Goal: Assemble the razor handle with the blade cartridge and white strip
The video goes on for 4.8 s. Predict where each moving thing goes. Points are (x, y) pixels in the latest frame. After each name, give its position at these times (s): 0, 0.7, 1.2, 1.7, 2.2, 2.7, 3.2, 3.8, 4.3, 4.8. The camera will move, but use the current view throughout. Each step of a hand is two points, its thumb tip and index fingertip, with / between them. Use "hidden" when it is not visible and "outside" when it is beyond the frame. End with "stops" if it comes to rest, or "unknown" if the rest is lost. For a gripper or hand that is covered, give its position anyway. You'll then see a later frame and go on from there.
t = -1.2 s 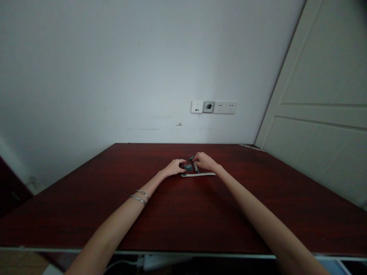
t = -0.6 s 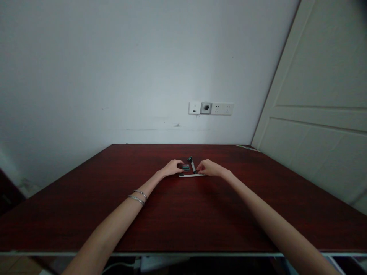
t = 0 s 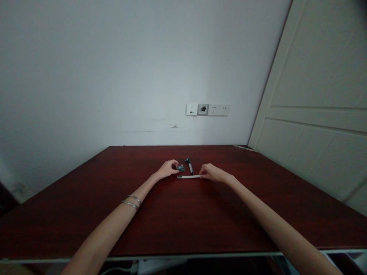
black and silver razor handle: (190, 167) (190, 167) (190, 167) (190, 167) (189, 165) (224, 157) (242, 166) (242, 167) (244, 170) (244, 170)
long white strip: (193, 176) (238, 167) (241, 170) stops
teal blade cartridge in clear case: (180, 168) (221, 167) (228, 168) stops
small dark razor blade head: (187, 160) (187, 160) (187, 160) (187, 160) (188, 160) (219, 150) (236, 159) stops
left hand: (178, 172)/(179, 165) (221, 171)/(220, 160) (229, 173)/(227, 162) (210, 157)/(211, 151) (167, 161)/(170, 158) (166, 162)/(170, 159) (166, 162)/(170, 160) (167, 163)/(171, 162) stops
right hand: (201, 176)/(200, 177) (241, 170)/(241, 171) (242, 172)/(243, 173) (225, 164)/(224, 163) (189, 168)/(190, 165) (224, 160)/(225, 159) (240, 167)/(241, 167) (242, 168)/(244, 167) (225, 160)/(226, 158) (186, 166)/(187, 165)

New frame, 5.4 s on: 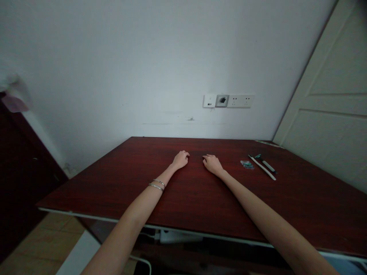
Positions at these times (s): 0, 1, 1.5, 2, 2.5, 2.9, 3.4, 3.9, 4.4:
black and silver razor handle: (267, 164) (267, 164) (268, 163) (255, 147) (210, 140) (197, 146) (184, 160) (191, 160) (192, 160)
small dark razor blade head: (258, 156) (259, 156) (259, 155) (251, 138) (203, 130) (193, 135) (184, 152) (191, 153) (191, 153)
left hand: (186, 158)/(190, 157) (187, 158)/(191, 157) (191, 155)/(194, 153) (194, 147)/(196, 147) (211, 137)/(208, 142) (197, 143)/(196, 147) (184, 158)/(182, 161) (191, 158)/(188, 159) (194, 159)/(189, 159)
right hand: (204, 160)/(203, 157) (252, 150)/(249, 148) (265, 164)/(267, 164) (255, 149)/(254, 149) (211, 143)/(209, 142) (210, 145)/(210, 144) (251, 162)/(243, 156) (253, 167)/(243, 158) (253, 167)/(243, 159)

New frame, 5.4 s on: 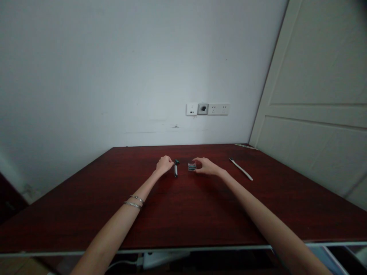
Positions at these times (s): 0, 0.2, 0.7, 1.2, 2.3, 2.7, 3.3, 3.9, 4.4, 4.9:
long white strip: (241, 169) (241, 169) (241, 169) (241, 169) (240, 169) (238, 168) (195, 168) (186, 171) stops
teal blade cartridge in clear case: (192, 167) (187, 167) (184, 167) (185, 168) (187, 166) (195, 166) stops
left hand: (173, 163)/(172, 164) (175, 165)/(173, 168) (176, 166)/(174, 168) (175, 164)/(174, 167) (188, 170)/(189, 165) (196, 170)/(196, 163) (172, 159)/(175, 156) (169, 160)/(171, 159) (170, 161)/(172, 160) (168, 164)/(166, 162)
right hand: (196, 171)/(192, 162) (191, 172)/(187, 162) (188, 171)/(185, 163) (194, 166)/(192, 159) (240, 170)/(241, 170) (237, 169)/(238, 169) (194, 169)/(195, 169) (184, 172)/(185, 171) (194, 170)/(192, 160) (201, 163)/(199, 159)

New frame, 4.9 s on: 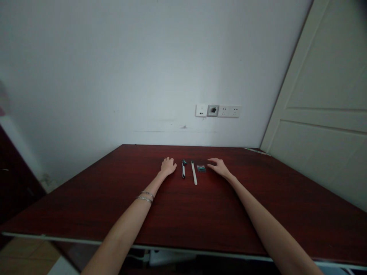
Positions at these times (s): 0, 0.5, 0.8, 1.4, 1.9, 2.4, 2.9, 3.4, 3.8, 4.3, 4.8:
black and silver razor handle: (183, 170) (183, 170) (183, 170) (183, 170) (184, 168) (184, 164) (193, 157) (196, 158) (198, 161) (197, 164) (197, 168)
small dark razor blade head: (185, 162) (185, 162) (185, 162) (185, 162) (185, 162) (185, 155) (195, 147) (195, 148) (196, 150) (194, 154) (190, 158)
left hand: (176, 164)/(174, 162) (176, 164)/(174, 162) (176, 164)/(175, 161) (178, 163)/(176, 164) (185, 171)/(182, 171) (186, 165)/(183, 168) (194, 161)/(190, 164) (194, 161)/(193, 166) (184, 154)/(186, 159) (185, 148)/(193, 151) (186, 151)/(196, 153)
right hand: (209, 165)/(208, 161) (217, 166)/(215, 163) (217, 166)/(215, 163) (217, 166)/(215, 163) (217, 166)/(215, 163) (217, 161)/(215, 157) (195, 155)/(192, 155) (195, 156)/(194, 157) (195, 158)/(197, 159) (195, 156)/(195, 162) (193, 158)/(194, 165)

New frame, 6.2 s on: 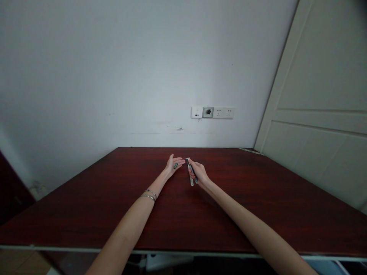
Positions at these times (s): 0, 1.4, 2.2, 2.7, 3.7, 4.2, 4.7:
black and silver razor handle: (191, 169) (188, 159) (184, 158) (183, 160) (178, 163) (181, 163) (182, 164)
long white strip: (191, 177) (191, 177) (191, 173) (189, 166) (201, 156) stops
small dark razor blade head: (175, 165) hidden (179, 172) (179, 172) (179, 172) hidden hidden
left hand: (174, 154)/(182, 158) (192, 165)/(191, 160) (188, 160)/(186, 160) (187, 164)/(186, 162) (182, 166)/(182, 164) (183, 168)/(185, 166) (183, 169)/(186, 167)
right hand: (189, 159)/(191, 166) (185, 155)/(187, 157) (189, 171)/(190, 167) (190, 171)/(190, 169) (206, 159)/(201, 155) (206, 157)/(199, 153) (205, 160)/(199, 155)

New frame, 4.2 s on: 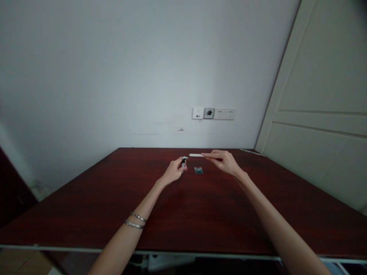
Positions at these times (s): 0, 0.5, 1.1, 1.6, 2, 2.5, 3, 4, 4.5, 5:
right hand: (208, 158)/(201, 154) (207, 161)/(201, 156) (202, 162)/(196, 156) (201, 162)/(196, 158) (201, 162)/(196, 158) (203, 162)/(197, 157) (205, 161)/(198, 157) (208, 162)/(201, 158) stops

